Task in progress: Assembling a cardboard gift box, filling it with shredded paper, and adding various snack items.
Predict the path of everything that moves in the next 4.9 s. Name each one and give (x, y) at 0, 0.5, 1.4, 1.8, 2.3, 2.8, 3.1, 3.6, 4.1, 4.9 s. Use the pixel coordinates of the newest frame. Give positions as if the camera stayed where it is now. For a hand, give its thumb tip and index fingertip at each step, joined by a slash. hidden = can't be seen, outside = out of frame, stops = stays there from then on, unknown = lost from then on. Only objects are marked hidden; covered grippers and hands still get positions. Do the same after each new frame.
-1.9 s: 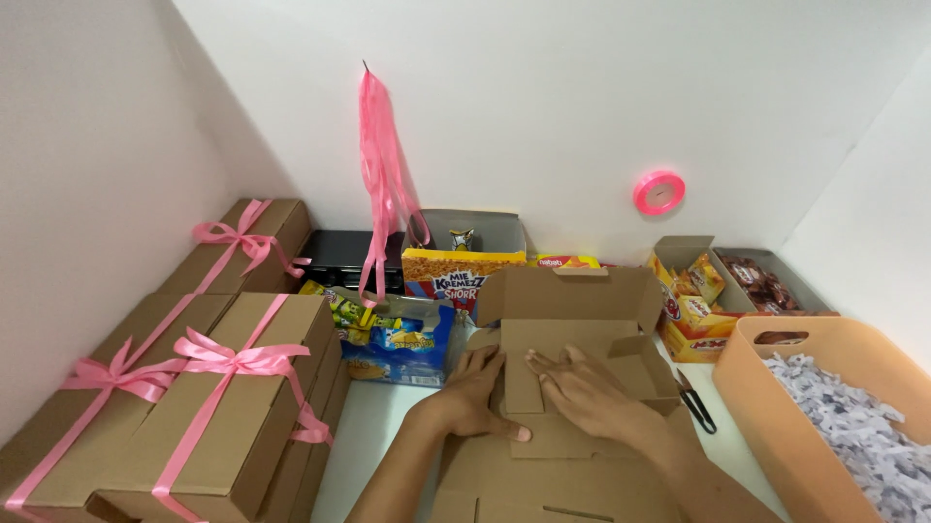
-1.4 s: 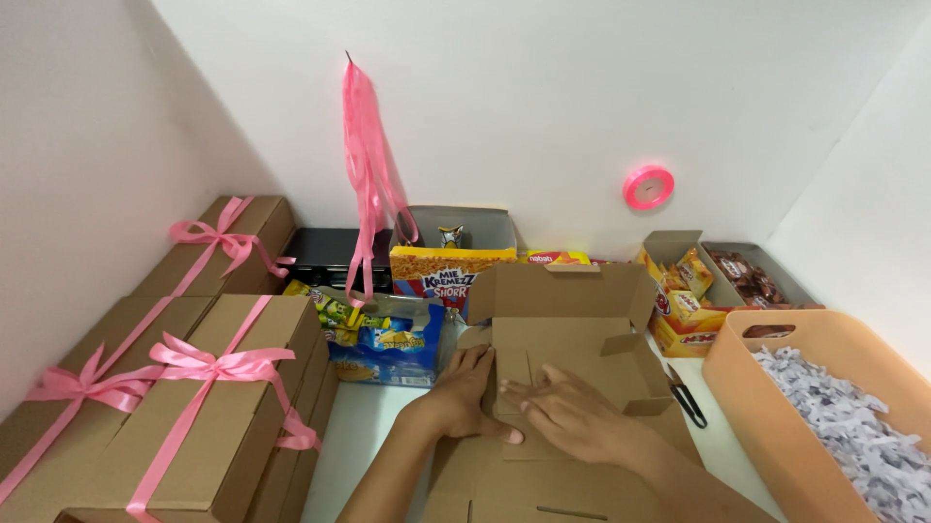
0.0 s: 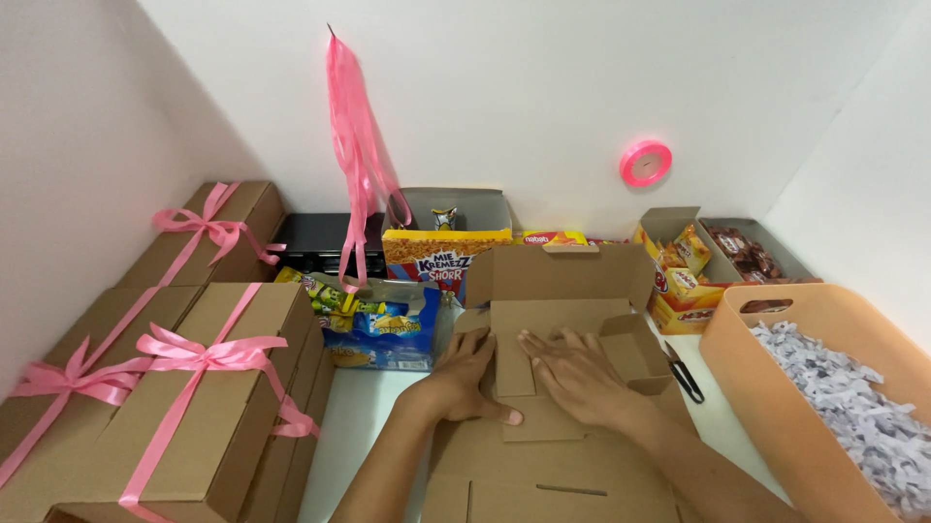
left hand: (520, 428)/(491, 337) (518, 426)/(499, 334) (518, 428)/(485, 334) (517, 427)/(488, 336) (517, 426)/(487, 335) (523, 426)/(480, 314) (516, 328)/(493, 309) (515, 328)/(498, 317) (506, 339)/(489, 318) (489, 307)/(478, 337)
right hand: (541, 355)/(516, 338) (532, 393)/(507, 379) (497, 355)/(508, 371) (531, 402)/(513, 405) (516, 344)/(515, 363) (663, 285)/(665, 302) (663, 293)/(660, 328) (640, 322)/(651, 368) (629, 338)/(667, 356) (621, 374)/(674, 357)

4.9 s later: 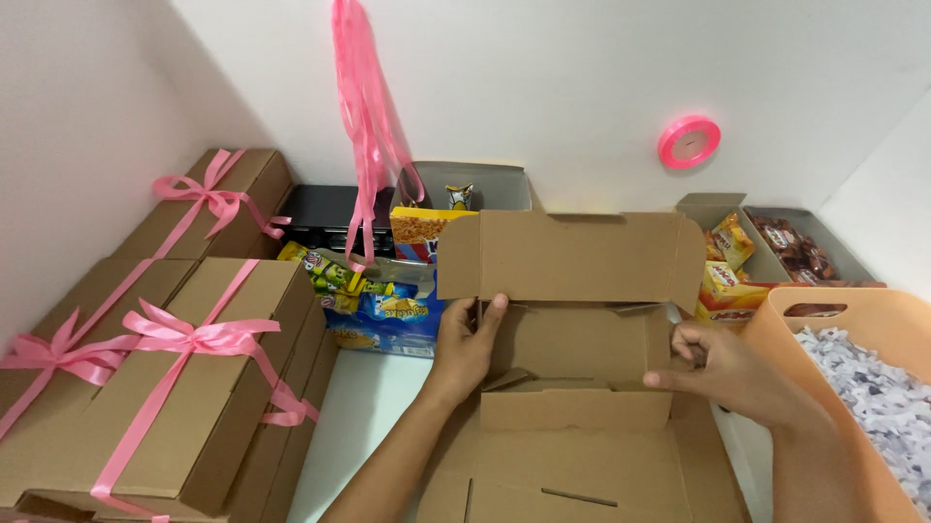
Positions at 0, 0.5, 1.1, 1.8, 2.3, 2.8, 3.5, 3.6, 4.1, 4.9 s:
brown cardboard mailer box: (573, 327) (594, 339) (587, 323) (587, 328) (598, 333) stops
left hand: (502, 296)/(488, 327) (513, 313)/(515, 296) (515, 309)/(495, 283) (517, 313)/(496, 283) (525, 323)/(509, 293) (528, 323)/(510, 290) (530, 331)/(512, 297) stops
right hand: (642, 375)/(705, 361) (646, 409)/(671, 398) (640, 410)/(680, 374) (613, 412)/(640, 392) (603, 415)/(614, 396) (605, 412)/(609, 395) (599, 413)/(611, 386) stops

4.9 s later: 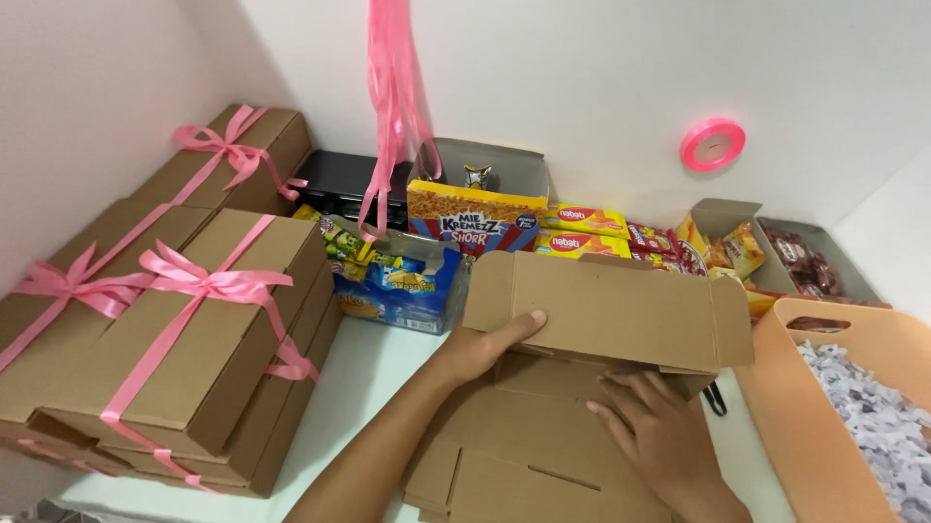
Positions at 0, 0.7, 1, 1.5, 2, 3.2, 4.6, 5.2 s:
right hand: (594, 409)/(602, 380) (554, 412)/(570, 378) (492, 414)/(503, 393) (534, 410)/(575, 375) (663, 416)/(687, 437) (622, 426)/(599, 415) (541, 422)/(605, 382) (500, 419)/(559, 434)

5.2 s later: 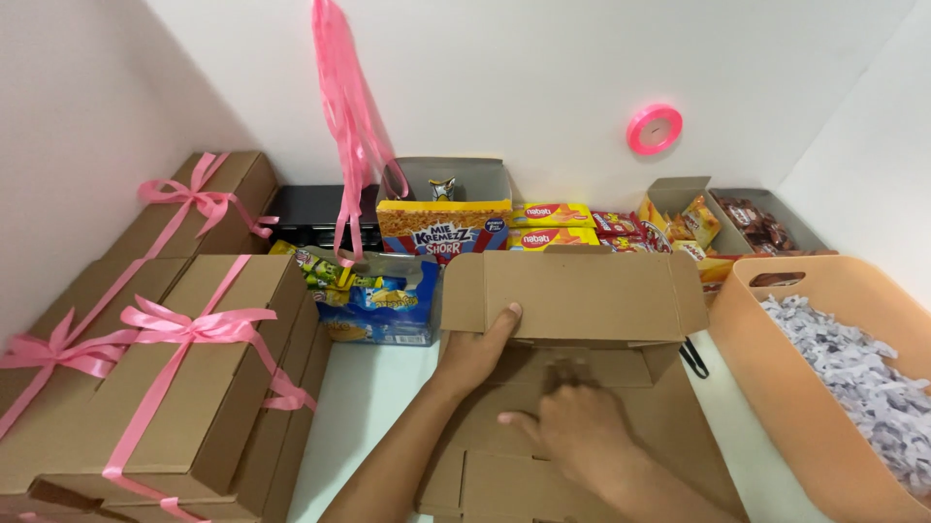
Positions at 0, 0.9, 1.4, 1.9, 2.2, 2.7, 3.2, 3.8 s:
right hand: (501, 416)/(560, 421) (540, 399)/(597, 405) (497, 420)/(509, 372) (483, 417)/(493, 418) (520, 410)/(581, 362) (511, 409)/(532, 388) (540, 406)/(579, 403) (565, 405)/(605, 375)

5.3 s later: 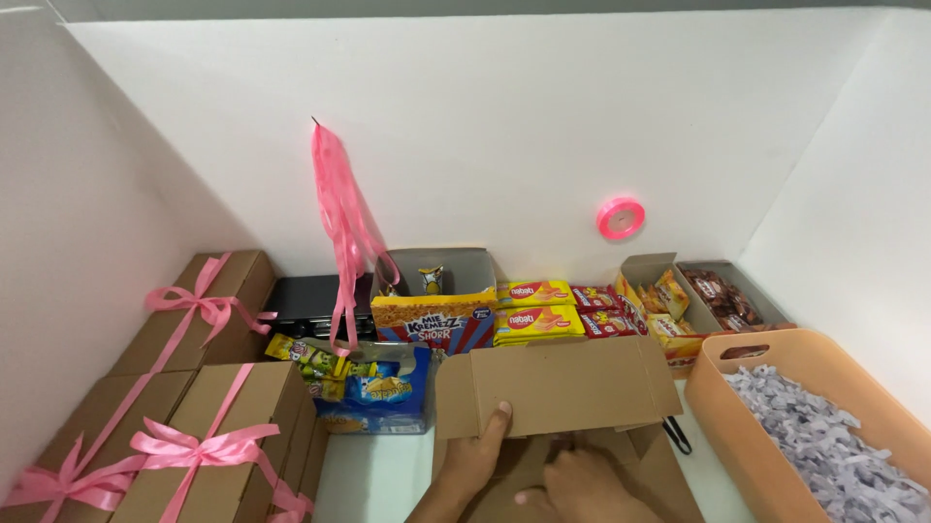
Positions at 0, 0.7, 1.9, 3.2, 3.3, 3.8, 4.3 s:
left hand: (502, 405)/(482, 377) (503, 405)/(482, 376) (530, 404)/(502, 369) (480, 373)/(491, 386) (474, 380)/(484, 373) (478, 379)/(491, 379) (476, 355)/(484, 356)
right hand: (515, 497)/(568, 496) (555, 491)/(597, 483) (644, 410)/(649, 397) (592, 372)/(595, 373) (591, 368)/(596, 379) (611, 354)/(606, 365) (626, 343)/(622, 344)

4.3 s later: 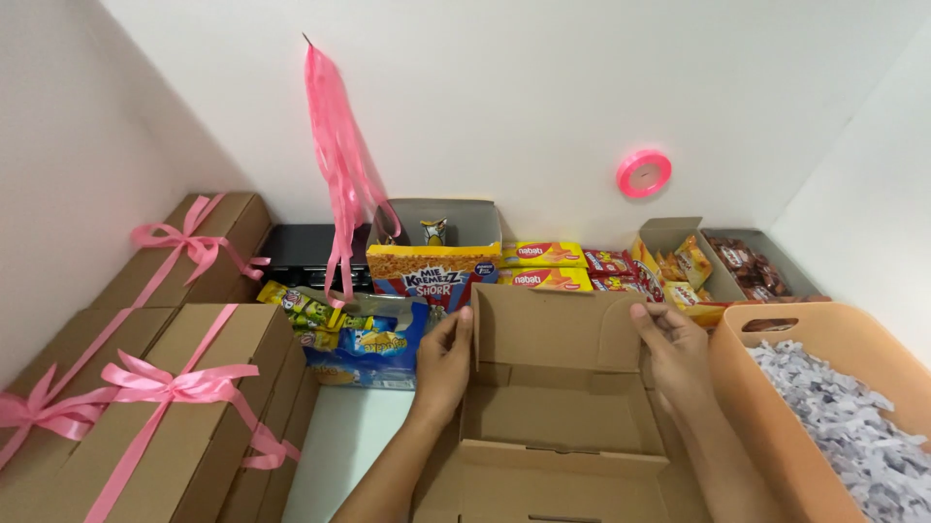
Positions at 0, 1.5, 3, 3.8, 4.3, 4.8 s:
brown cardboard mailer box: (559, 378) (553, 363) (545, 359) (552, 372) (552, 363) (550, 355)
left hand: (471, 306)/(481, 309) (523, 303)/(523, 279) (458, 263)/(460, 261) (493, 371)/(469, 338) (479, 361)/(468, 332) (473, 350)/(462, 327)
right hand: (635, 306)/(631, 307) (643, 296)/(636, 305) (609, 359)/(624, 353) (606, 389)/(614, 357) (610, 367)/(610, 334) (609, 363)/(601, 327)

